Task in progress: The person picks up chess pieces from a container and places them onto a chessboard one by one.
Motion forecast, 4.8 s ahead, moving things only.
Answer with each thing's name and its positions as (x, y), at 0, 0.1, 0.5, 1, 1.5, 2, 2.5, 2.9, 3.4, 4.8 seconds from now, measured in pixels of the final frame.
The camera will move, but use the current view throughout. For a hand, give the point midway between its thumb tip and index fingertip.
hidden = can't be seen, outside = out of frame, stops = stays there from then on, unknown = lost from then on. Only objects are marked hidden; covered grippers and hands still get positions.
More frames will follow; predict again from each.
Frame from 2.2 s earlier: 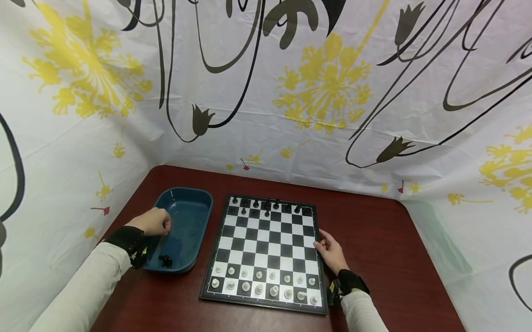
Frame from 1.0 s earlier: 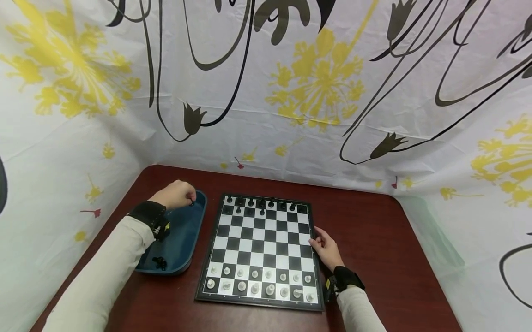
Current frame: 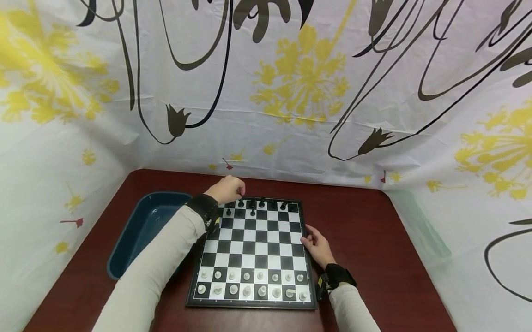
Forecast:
black chess pawn: (242, 198) (247, 201) (258, 202) (263, 207) (264, 212) stops
left hand: (244, 196) (248, 197) (259, 201) (263, 205) (265, 208) (265, 210) (262, 207) (237, 202) (208, 205) (150, 251)

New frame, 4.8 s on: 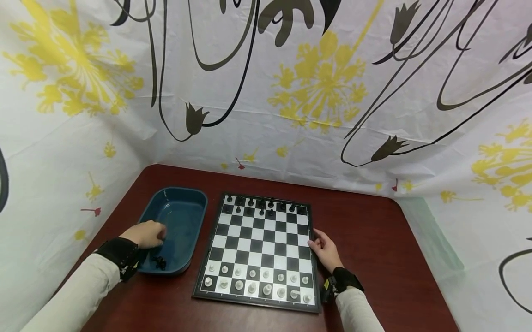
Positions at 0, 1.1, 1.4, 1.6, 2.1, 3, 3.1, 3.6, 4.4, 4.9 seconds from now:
black chess pawn: hidden (164, 250) (167, 239) (172, 229) (183, 213) (243, 205) (249, 205) (274, 210) (284, 217) (280, 217)
left hand: (164, 244) (159, 250) (163, 241) (172, 230) (184, 212) (245, 206) (251, 207) (274, 212) (288, 216) (276, 212)

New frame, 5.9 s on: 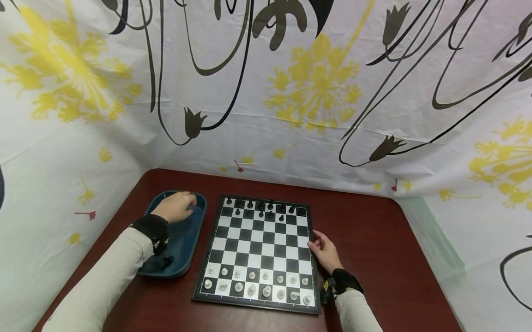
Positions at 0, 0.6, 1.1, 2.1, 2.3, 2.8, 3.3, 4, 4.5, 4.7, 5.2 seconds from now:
black chess pawn: hidden (167, 260) (168, 259) (170, 257) (171, 258) (176, 251) (181, 226) (204, 212) (236, 204) (248, 204) (273, 209)
left hand: (196, 210) (174, 225) (175, 254) (168, 262) (170, 262) (175, 252) (180, 229) (205, 210) (237, 204) (250, 205) (275, 208)

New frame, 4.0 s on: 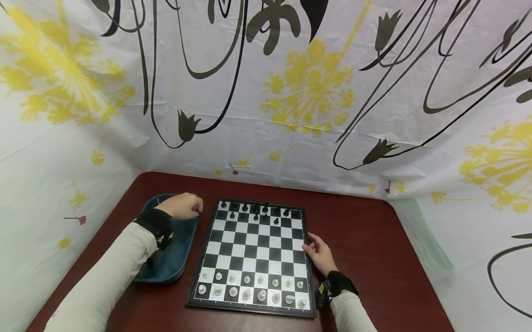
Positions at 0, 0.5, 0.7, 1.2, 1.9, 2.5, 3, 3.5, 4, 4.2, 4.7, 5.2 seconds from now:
black chess pawn: (199, 215) (231, 207) (243, 207) (268, 212) (288, 220) (290, 221) (285, 221) stops
left hand: (200, 214) (233, 208) (245, 208) (271, 211) (291, 220) (292, 221) (289, 216) (254, 207) (225, 204) (210, 207) (178, 212) (163, 236)

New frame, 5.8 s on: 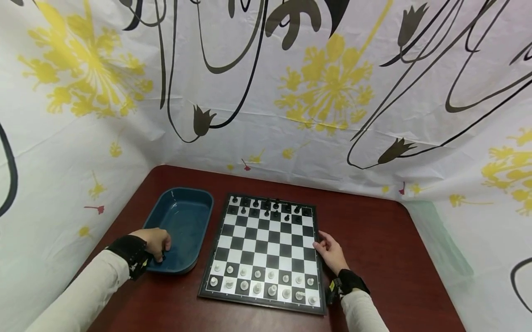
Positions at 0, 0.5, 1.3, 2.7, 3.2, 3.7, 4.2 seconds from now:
black chess pawn: (162, 255) (166, 253) (171, 243) (235, 199) (277, 200) (304, 213) (310, 219)
left hand: (164, 258) (164, 259) (170, 246) (237, 199) (279, 200) (308, 213) (313, 218)

